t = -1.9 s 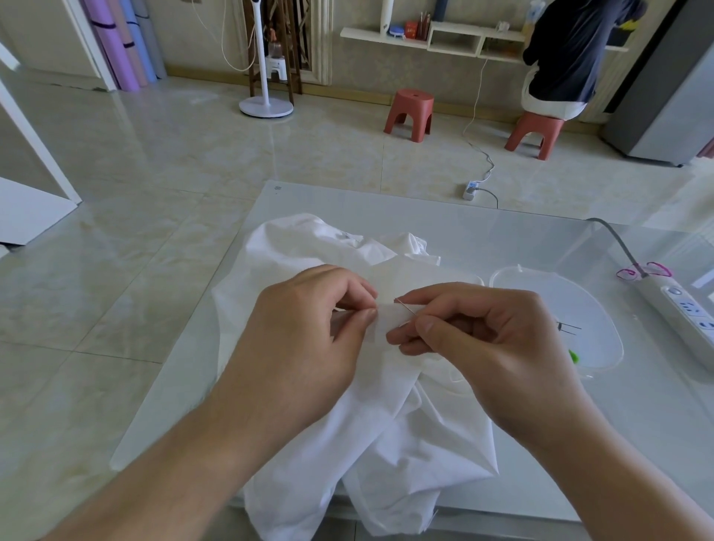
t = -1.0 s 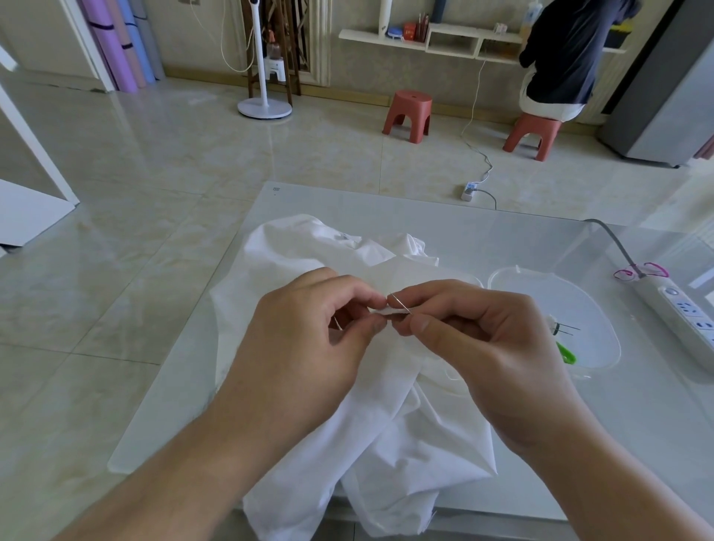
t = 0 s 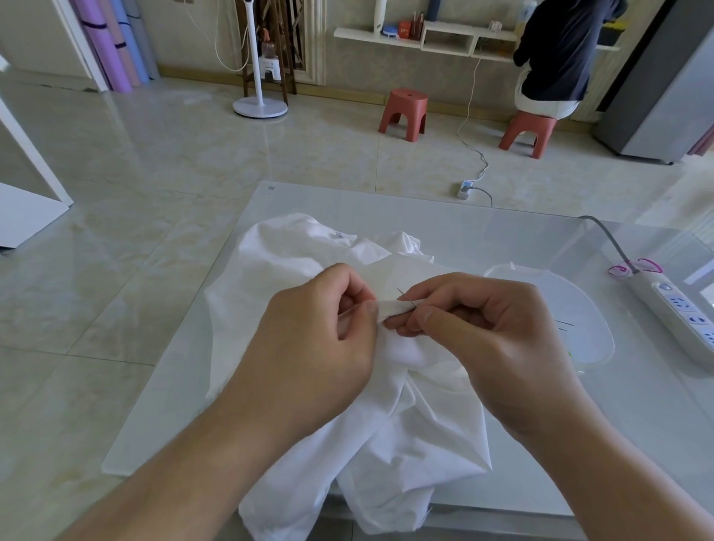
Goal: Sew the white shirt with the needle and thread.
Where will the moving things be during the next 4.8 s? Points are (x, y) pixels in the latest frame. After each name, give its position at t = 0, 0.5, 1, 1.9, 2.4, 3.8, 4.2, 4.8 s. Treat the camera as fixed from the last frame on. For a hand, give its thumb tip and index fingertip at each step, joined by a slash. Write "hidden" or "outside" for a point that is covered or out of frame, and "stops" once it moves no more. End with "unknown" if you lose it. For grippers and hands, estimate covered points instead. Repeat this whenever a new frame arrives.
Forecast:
sewing needle: (404, 294) (415, 287) (410, 308) (406, 308) (403, 310) (396, 322) (391, 317) (389, 317)
left hand: (371, 302)/(375, 318) (388, 294)/(390, 305) (381, 295)/(385, 311) (377, 296)/(382, 313) (375, 298)/(377, 316) (394, 310)/(395, 321) (389, 307)/(394, 316) (383, 308)/(392, 317)
right hand: (423, 322)/(406, 331) (440, 306)/(430, 332) (438, 326)/(429, 346) (429, 320)/(425, 344) (424, 319)/(424, 342) (407, 333)/(410, 346) (394, 325)/(399, 326) (403, 324)/(400, 317)

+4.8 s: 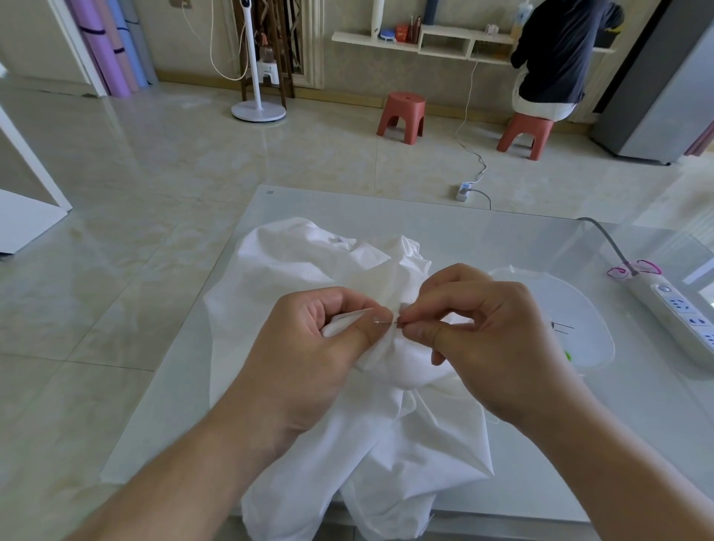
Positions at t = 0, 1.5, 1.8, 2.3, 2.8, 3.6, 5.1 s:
sewing needle: (388, 322) (378, 324) (398, 313) (404, 324) (400, 319) (365, 289) (339, 273)
left hand: (383, 314)/(392, 323) (383, 317)/(382, 334) (386, 315)/(377, 332) (385, 321)/(387, 333) (402, 330)/(413, 322) (384, 308)/(393, 298) (352, 278)/(364, 273)
right hand: (403, 330)/(400, 323) (389, 325)/(383, 323) (409, 300)/(412, 296) (405, 297)/(415, 277) (389, 306)/(409, 283) (389, 316)/(389, 305) (405, 322)/(406, 331)

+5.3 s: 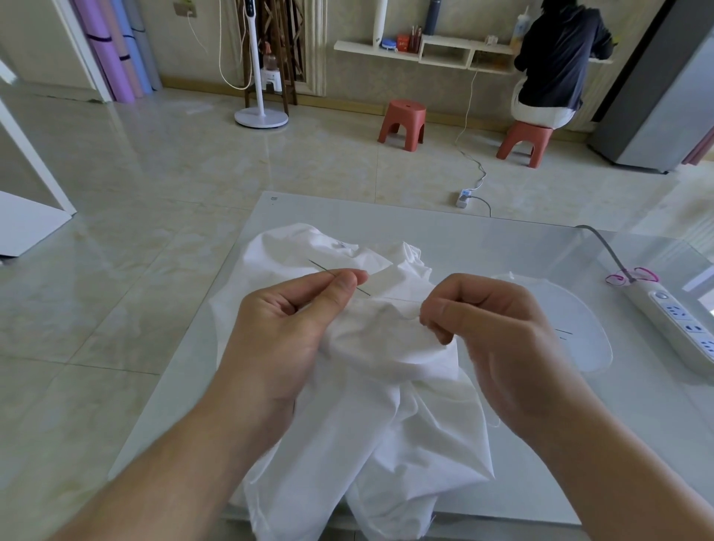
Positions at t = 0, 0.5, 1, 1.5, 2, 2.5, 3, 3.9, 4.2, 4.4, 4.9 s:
sewing needle: (340, 278) (322, 269) (307, 263) (297, 260) (296, 260) (291, 262) (289, 262) (283, 257) (289, 247) (294, 248) (310, 256)
white thread: (402, 300) (407, 299) (403, 350) (421, 355) (452, 336) (489, 334) (541, 334) (516, 396) (478, 332) (483, 329) hidden
left hand: (352, 280)/(363, 276) (333, 270)/(344, 268) (316, 259)/(325, 256) (306, 259)/(315, 255) (303, 262)/(310, 256) (302, 263)/(308, 258) (299, 264)/(307, 262) (294, 260)/(299, 254) (303, 253)/(308, 247) (305, 250)/(309, 244) (322, 257)/(332, 253)
right hand: (436, 321)/(441, 335) (466, 293)/(449, 301) (464, 315)/(443, 348) (496, 303)/(463, 342) (506, 317)/(431, 308) (551, 320)/(450, 283) (578, 314)/(467, 235) (452, 361)/(464, 447) (503, 340)/(496, 349) (513, 330)/(498, 318) (383, 314)/(371, 295)

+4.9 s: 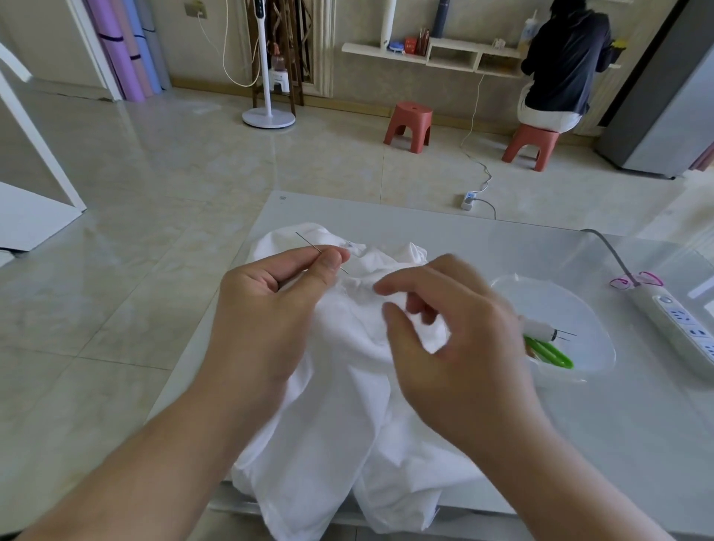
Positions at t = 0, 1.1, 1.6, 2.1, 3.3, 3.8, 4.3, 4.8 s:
sewing needle: (322, 253) (316, 247) (321, 250) (328, 252) (388, 275) (400, 274) (389, 290) (411, 287)
white thread: hidden (370, 385) (366, 319) (366, 363) (364, 306) (367, 322) (370, 337) (432, 323)
left hand: (334, 254)/(344, 250) (329, 249)/(338, 244) (337, 251)/(347, 248) (344, 257)/(356, 254) (346, 272)/(328, 312) (358, 293)/(350, 311) (373, 298)/(360, 313) (363, 302)/(369, 316)
right hand: (393, 310)/(382, 292) (384, 410)/(396, 423) (379, 319)/(388, 345) (367, 326)/(379, 358) (407, 316)/(396, 323) (413, 330)/(400, 318) (370, 312)/(375, 329) (396, 299)/(404, 318)

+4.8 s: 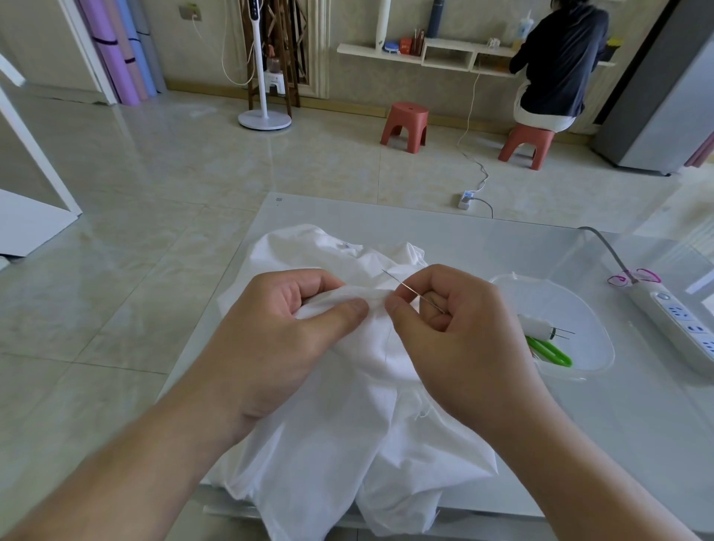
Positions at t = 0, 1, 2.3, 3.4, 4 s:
sewing needle: (408, 288) (387, 307) (392, 305) (390, 309) (388, 314)
white thread: (430, 323) (442, 319) (436, 358) (433, 360) (437, 318)
left hand: (359, 303)/(366, 317) (361, 309)/(370, 319) (359, 299)/(368, 319) (361, 302)/(363, 329) (360, 307)/(362, 331)

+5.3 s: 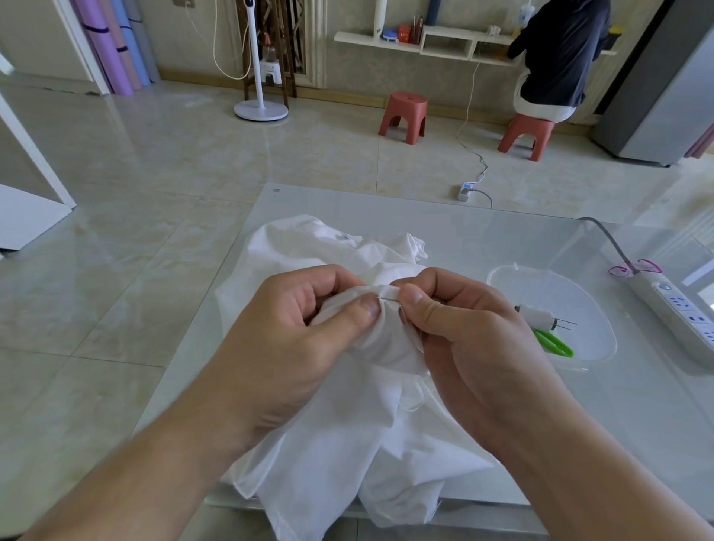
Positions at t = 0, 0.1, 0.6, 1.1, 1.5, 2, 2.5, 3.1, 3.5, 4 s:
sewing needle: (390, 300) (391, 300) (389, 297) (389, 291) (377, 289) (366, 299) (372, 309) (411, 280) (405, 295) (454, 278)
white thread: hidden hidden (426, 350) (420, 355) (419, 356) (418, 359) (403, 336) (386, 310) (383, 319) hidden
left hand: (375, 301)/(384, 316) (375, 300)/(386, 313) (380, 299)/(385, 309) (366, 293)/(376, 301) (372, 296)/(383, 303) (376, 307)/(386, 317) (394, 314)/(379, 331) (358, 317)/(347, 336) (357, 308)/(359, 309) (375, 310)/(377, 320)
right hand: (393, 301)/(403, 318) (396, 299)/(407, 320) (387, 294)/(395, 320) (413, 303)/(404, 304) (398, 302)/(398, 303) (392, 314)/(395, 308) (377, 313)/(382, 310) (426, 282)/(425, 290) (418, 301)/(417, 318) (465, 274)/(459, 283)

